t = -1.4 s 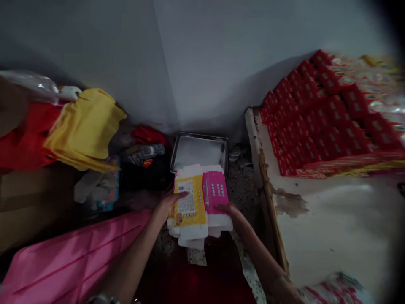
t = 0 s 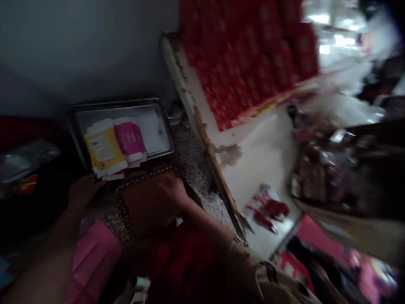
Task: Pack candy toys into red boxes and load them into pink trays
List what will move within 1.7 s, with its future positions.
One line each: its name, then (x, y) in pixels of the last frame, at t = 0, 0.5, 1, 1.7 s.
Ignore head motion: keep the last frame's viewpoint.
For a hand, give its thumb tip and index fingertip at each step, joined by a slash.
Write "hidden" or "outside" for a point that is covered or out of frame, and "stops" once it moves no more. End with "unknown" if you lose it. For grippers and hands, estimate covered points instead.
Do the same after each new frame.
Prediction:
flattened red and white toy box: (268, 209) (268, 209) (266, 209) (286, 226)
right hand: (159, 184)/(160, 178) (274, 265)/(266, 260) (284, 196)/(281, 197) (303, 224)/(298, 219)

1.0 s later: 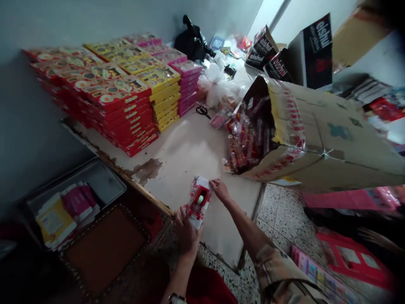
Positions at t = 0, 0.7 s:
flattened red and white toy box: (199, 201) (236, 207)
left hand: (203, 224)/(181, 206) (231, 230)/(222, 208)
right hand: (209, 180)/(209, 183) (250, 196)/(248, 193)

